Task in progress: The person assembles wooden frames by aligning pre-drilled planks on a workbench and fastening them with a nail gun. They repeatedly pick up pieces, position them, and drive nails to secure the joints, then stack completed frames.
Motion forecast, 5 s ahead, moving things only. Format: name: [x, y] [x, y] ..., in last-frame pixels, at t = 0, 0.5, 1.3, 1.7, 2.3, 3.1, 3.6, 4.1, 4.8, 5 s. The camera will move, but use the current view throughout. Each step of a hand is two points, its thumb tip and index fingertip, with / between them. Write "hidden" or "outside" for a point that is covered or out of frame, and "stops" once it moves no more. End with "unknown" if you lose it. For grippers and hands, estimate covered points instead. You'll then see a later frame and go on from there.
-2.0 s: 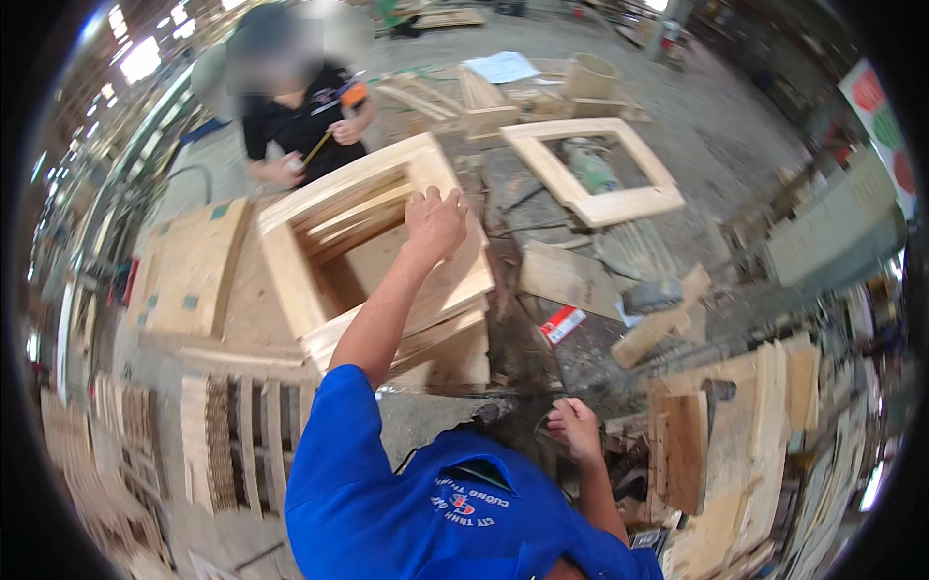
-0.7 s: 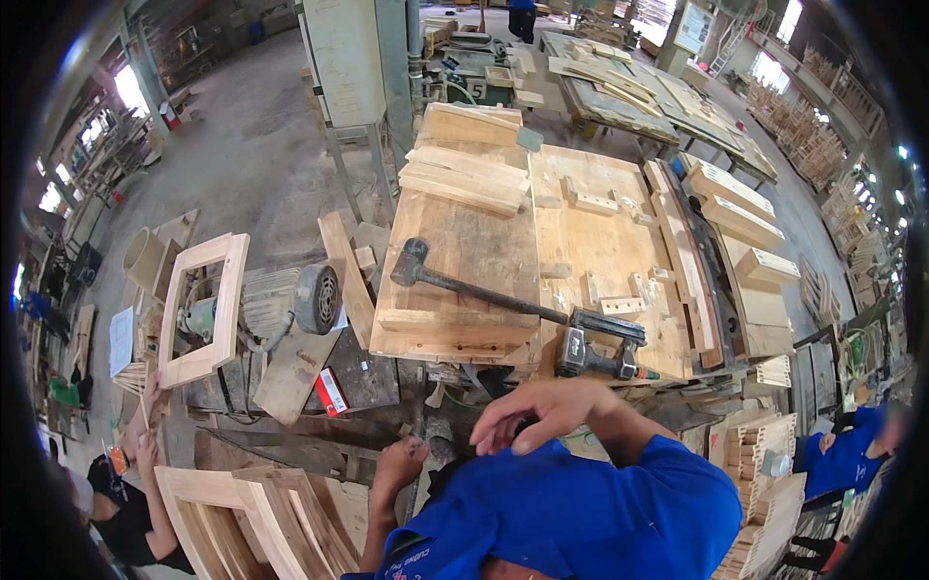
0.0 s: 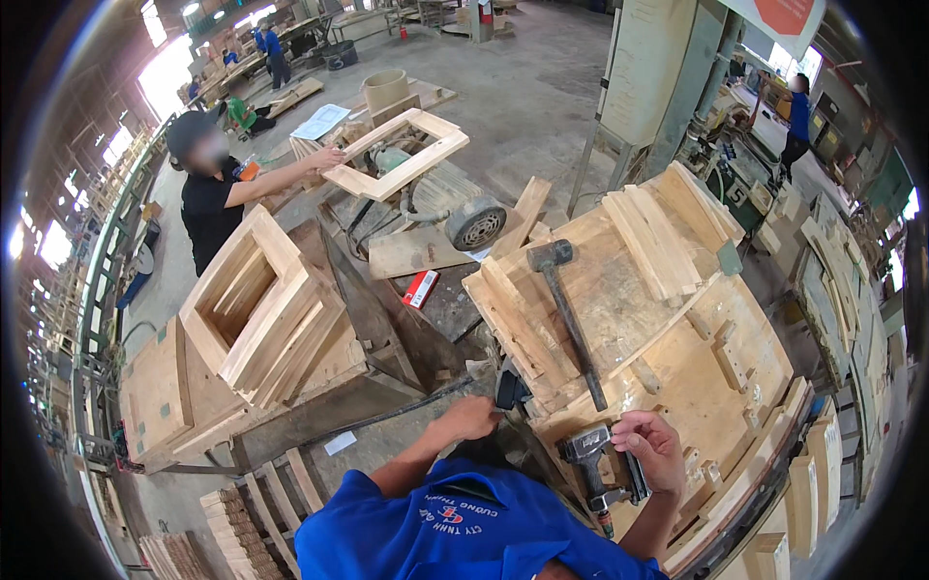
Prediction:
left hand: [495, 416]/[485, 411] [356, 187]/[354, 176] [438, 127]/[434, 120] [442, 188]/[447, 187] [416, 279]/[423, 269] [599, 427]/[609, 416] [569, 375]/[580, 365] [518, 349]/[527, 340] [531, 371]/[541, 363] [546, 381]/[555, 374]
right hand: [629, 436]/[627, 416] [636, 391]/[637, 380] [627, 352]/[632, 348] [617, 326]/[622, 322] [641, 418]/[640, 402] [661, 474]/[659, 456] [646, 446]/[644, 430] [631, 426]/[628, 409] [639, 471]/[638, 451] [644, 483]/[644, 464]

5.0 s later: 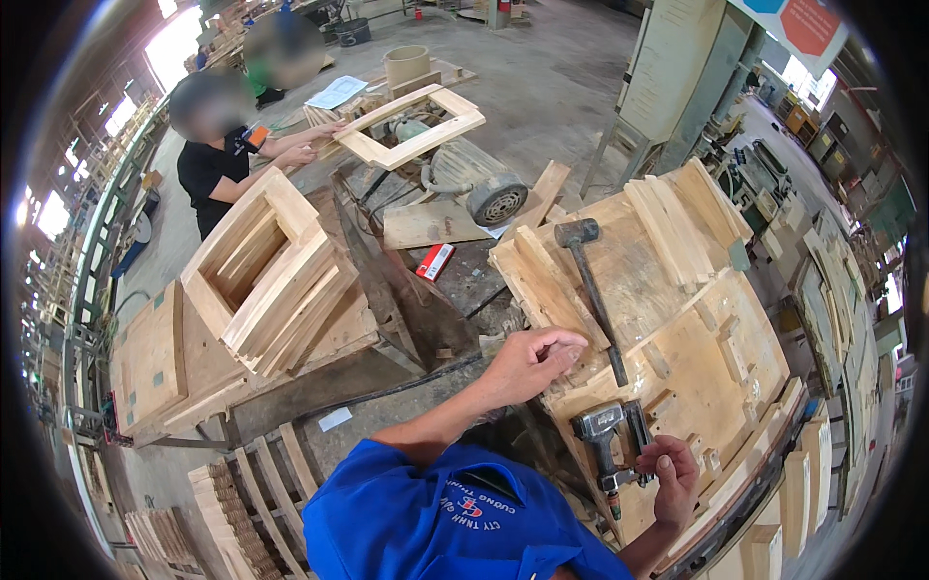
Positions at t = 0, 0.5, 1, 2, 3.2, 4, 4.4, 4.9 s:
long wooden plank: hidden hidden hidden [814, 486] [803, 481] [716, 342] [668, 344] [668, 344]
left hand: [574, 351]/[581, 345] [565, 356]/[572, 348] [559, 354]/[569, 346] [571, 262]/[570, 254] [607, 277]/[605, 271] [594, 271]/[592, 265] [586, 273]/[583, 267] [597, 278]/[596, 267]
right hand: [662, 457]/[659, 440] [661, 457]/[658, 437] [655, 455]/[651, 436] [756, 420]/[748, 417] [804, 478]/[800, 470] [685, 376]/[674, 361] [686, 365]/[685, 364] [688, 336]/[694, 332]

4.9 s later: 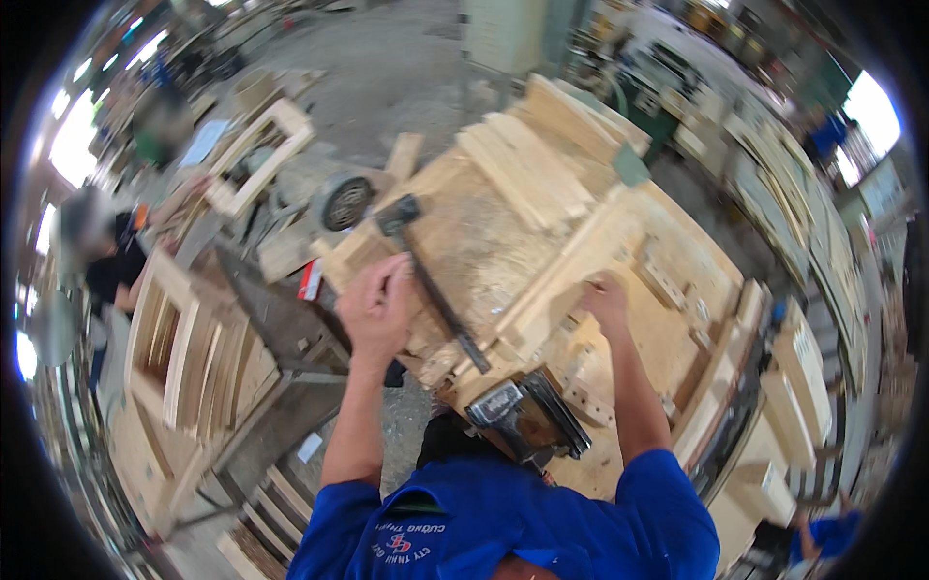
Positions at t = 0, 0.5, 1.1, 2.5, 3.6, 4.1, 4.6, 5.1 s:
bunch of short wooden planks: [511, 177] [515, 173] [518, 216] [614, 384] [594, 374] [594, 383] [586, 371] [588, 374]
left hand: [405, 267]/[404, 255] [416, 265]/[414, 256] [414, 265]/[414, 256] [514, 367]/[506, 357] [245, 346]/[224, 338] [283, 337]/[288, 342] [510, 451]/[512, 439] [525, 457]/[530, 449]
right hand: [594, 277]/[602, 269] [561, 225]/[576, 208] [567, 266]/[584, 233] [616, 413]/[632, 374] [613, 401]/[625, 362] [610, 400]/[626, 361] [606, 395]/[620, 359] [602, 396]/[621, 363]

